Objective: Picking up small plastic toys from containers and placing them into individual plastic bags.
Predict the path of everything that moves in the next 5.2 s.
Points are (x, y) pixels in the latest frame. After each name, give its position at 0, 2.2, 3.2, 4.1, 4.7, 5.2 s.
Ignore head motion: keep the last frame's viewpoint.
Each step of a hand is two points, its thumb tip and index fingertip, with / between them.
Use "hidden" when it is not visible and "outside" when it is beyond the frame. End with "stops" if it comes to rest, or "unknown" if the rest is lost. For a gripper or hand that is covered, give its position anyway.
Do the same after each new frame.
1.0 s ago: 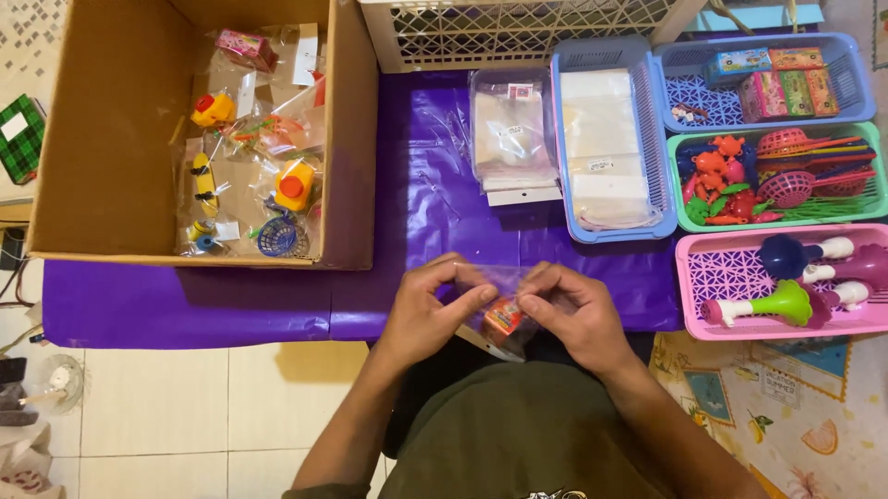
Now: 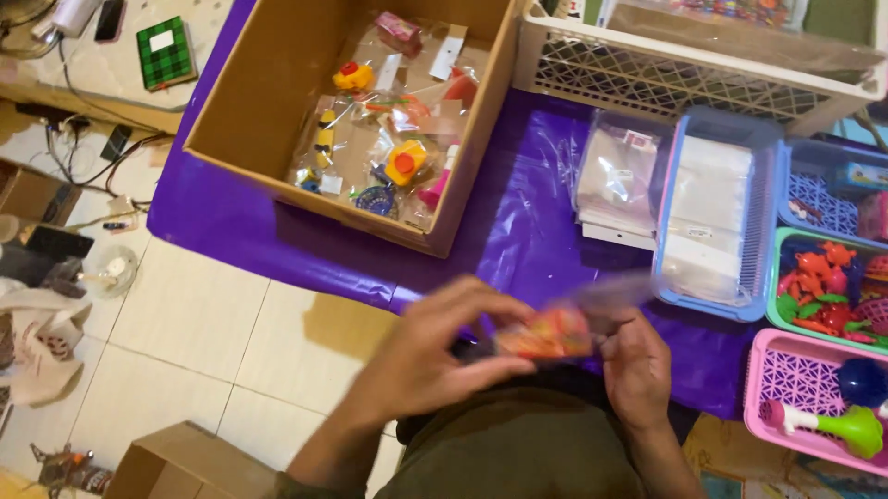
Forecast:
bagged orange toy carton: (549, 334) (378, 132) stops
left hand: (530, 371)/(529, 314) (565, 282)/(576, 260) (564, 281)/(562, 239) stops
right hand: (626, 328)/(596, 305) (707, 311)/(695, 297) (682, 298)/(692, 280) (699, 281)/(696, 276) (692, 282)/(695, 277) (688, 277)/(692, 271)

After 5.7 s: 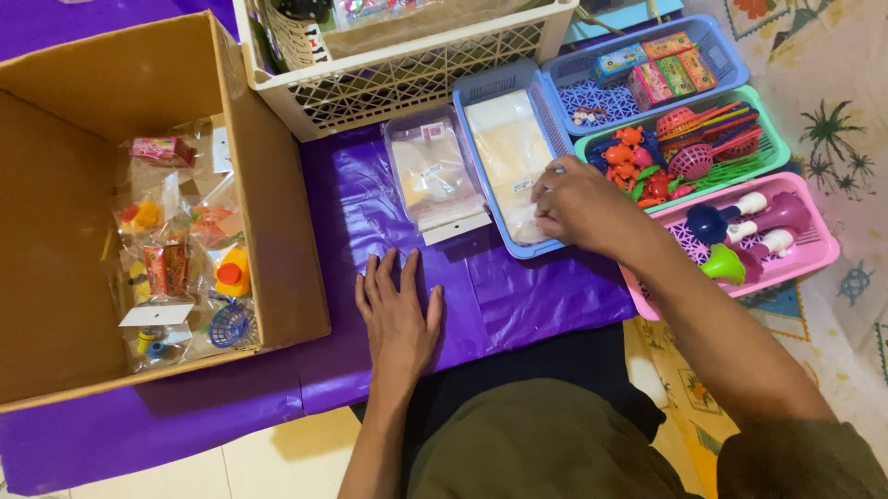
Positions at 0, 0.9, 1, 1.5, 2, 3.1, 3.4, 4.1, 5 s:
long clear plastic bag with white header: (516, 173) (529, 173) (532, 175) (541, 185) (561, 186) (617, 85) (606, 114) (524, 313) (519, 314)
left hand: (438, 288)/(415, 252) (433, 288)/(411, 252) (434, 287)/(411, 252) (435, 285)/(412, 252) (433, 284)/(410, 252) (431, 285)/(402, 250) (429, 282)/(401, 249) (437, 340)/(444, 264) (445, 328)/(448, 317)
right hand: (540, 220)/(546, 217) (572, 206)/(573, 202) (576, 208)/(577, 202) (578, 207)/(577, 173) (579, 224)/(588, 211) (631, 99)/(604, 93) (580, 117)/(607, 117) (543, 281)/(539, 279) (579, 256)/(584, 245)

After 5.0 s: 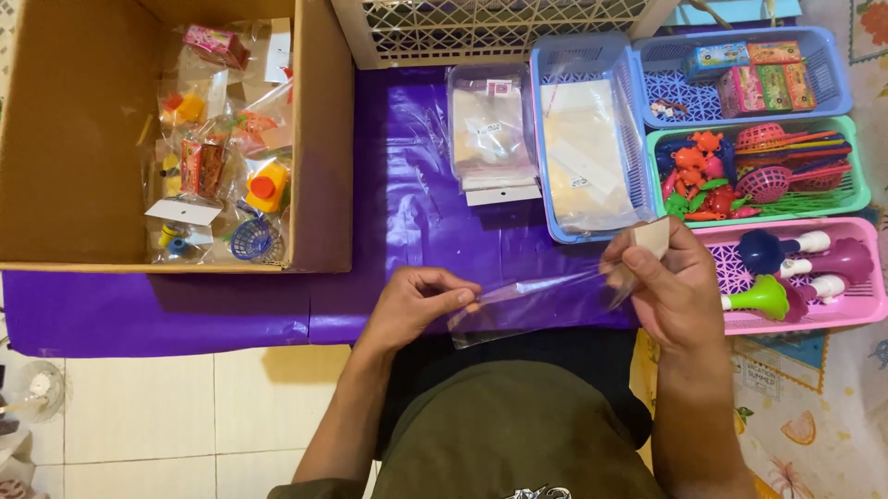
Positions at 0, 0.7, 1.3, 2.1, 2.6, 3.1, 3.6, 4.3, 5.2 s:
long clear plastic bag with white header: (552, 297) (529, 278) (451, 245) (468, 286) (463, 289) (459, 291) (464, 283) stops
green toy trumpet with pink and white mouthpiece: (744, 301) (744, 301) (744, 301) (744, 301) (744, 301) (744, 301) (744, 301) (744, 301) (640, 280)
left hand: (472, 294)/(476, 283) (448, 286)/(456, 274) (375, 269)/(372, 269) (478, 294)/(471, 247) (469, 278)/(454, 231) (461, 275)/(455, 238) (465, 277)/(460, 236) (469, 276)/(467, 238) (470, 273)/(477, 259)
right hand: (630, 254)/(637, 244) (616, 252)/(619, 255) (570, 257)/(573, 246) (538, 288)/(535, 278) (543, 285)/(544, 269) (513, 303)/(508, 281) (511, 306)/(512, 276) (681, 292)/(652, 261) (636, 284)/(646, 270)

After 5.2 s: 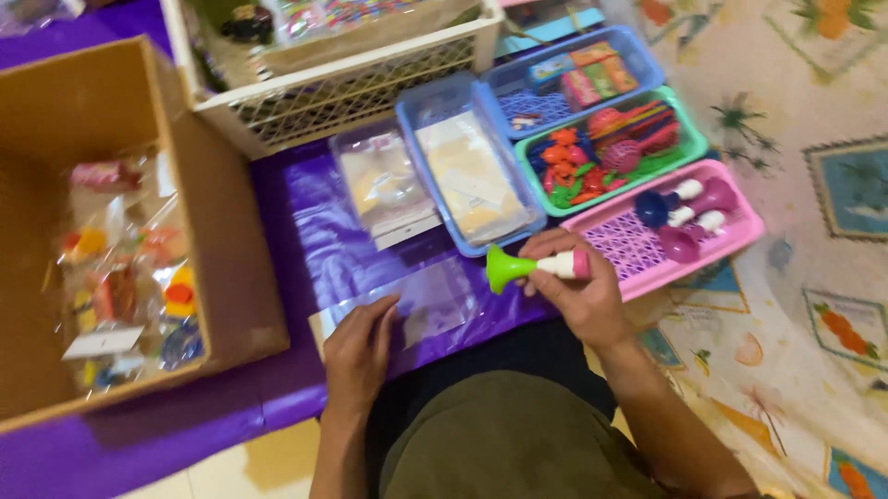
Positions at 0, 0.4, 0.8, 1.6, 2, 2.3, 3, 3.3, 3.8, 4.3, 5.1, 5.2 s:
green toy trumpet with pink and white mouthpiece: (536, 266) (465, 320) (460, 329) (451, 331) (450, 338) (456, 333) (447, 342) (452, 332) (451, 336) stops
left hand: (394, 310)/(395, 294) (448, 341)/(448, 303) (453, 335)/(460, 317) (447, 339)/(452, 314) (453, 343)/(450, 331) (450, 350)/(455, 328) (448, 349)/(443, 337) (446, 346)/(446, 320) (437, 347)/(444, 329) (447, 348)/(442, 326) (457, 349)/(457, 326) (459, 349)/(453, 325)
right hand: (532, 271)/(536, 256) (450, 338)/(446, 315) (440, 356)/(434, 324) (449, 364)/(443, 309) (445, 374)/(434, 339) (449, 364)/(440, 332) (435, 394)/(426, 344) (439, 381)/(429, 341) (443, 376)/(434, 328) (445, 374)/(436, 326) (465, 350)/(443, 327) (460, 358)/(452, 312)

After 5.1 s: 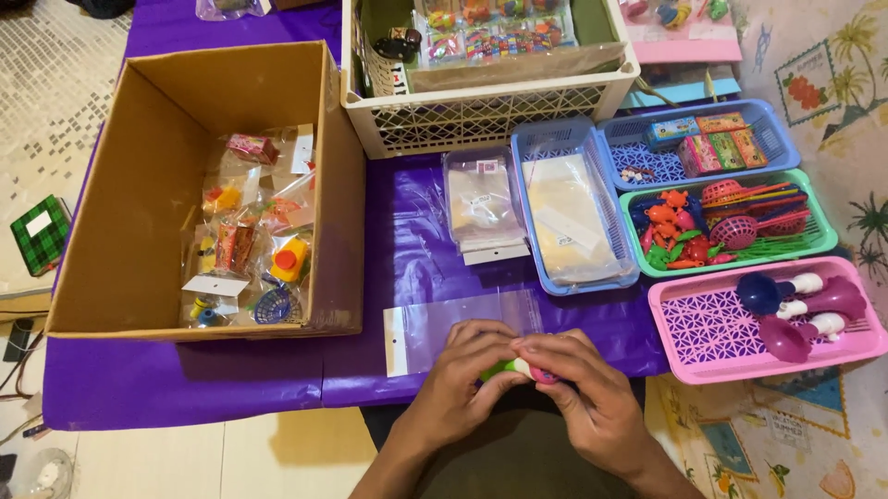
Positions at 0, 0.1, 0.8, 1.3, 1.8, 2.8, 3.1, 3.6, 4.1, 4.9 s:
green toy trumpet with pink and white mouthpiece: (516, 367) (515, 366) (508, 354) (525, 345) (525, 343) (519, 363) (530, 350) (526, 338) (528, 347) (528, 336)
left hand: (528, 378)/(532, 356) (529, 378)/(528, 353) (514, 354)/(505, 338) (509, 357)/(508, 333) (531, 381)/(496, 306) (491, 371)/(493, 339) (505, 377)/(494, 343) (491, 355)/(484, 352) (498, 348)/(508, 349) (510, 374)/(513, 348)
right hand: (540, 380)/(524, 352) (531, 387)/(534, 340) (516, 369)/(522, 340) (530, 345)/(518, 330) (533, 341)/(515, 331) (516, 367)/(510, 362) (536, 352)/(542, 314) (550, 335)/(553, 334) (550, 319)/(557, 362) (553, 322)/(553, 344)

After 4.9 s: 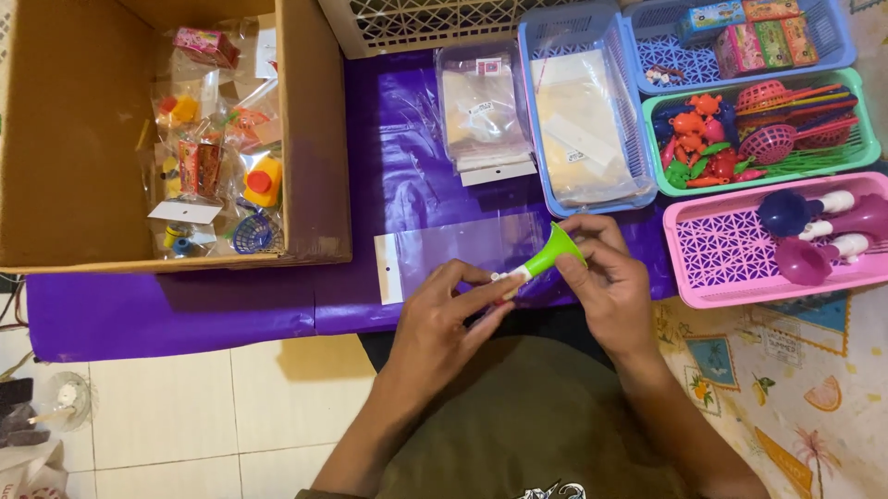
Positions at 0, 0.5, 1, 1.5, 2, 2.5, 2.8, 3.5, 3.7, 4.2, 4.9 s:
green toy trumpet with pink and white mouthpiece: (534, 266) (544, 263) (540, 271) (540, 271) (543, 262) (541, 260) (537, 275) (538, 261) (542, 266) (531, 284) (513, 308)
left hand: (513, 307)/(518, 280) (507, 295)/(503, 257) (503, 297)/(509, 256) (505, 299)/(502, 252) (508, 297)/(491, 237) (517, 299)/(510, 232) (488, 279)/(518, 283) (508, 289)/(496, 251) (506, 289)/(490, 238) (524, 325)/(529, 269) (517, 302)/(507, 300)
right hand: (563, 251)/(560, 273) (578, 260)/(567, 260) (575, 270)/(564, 255) (568, 274)/(554, 259) (575, 268)/(558, 254) (568, 263)/(551, 248) (559, 265)/(547, 256) (560, 262)/(550, 257) (563, 262)/(552, 258) (526, 294)/(528, 287) (513, 316)/(524, 272)

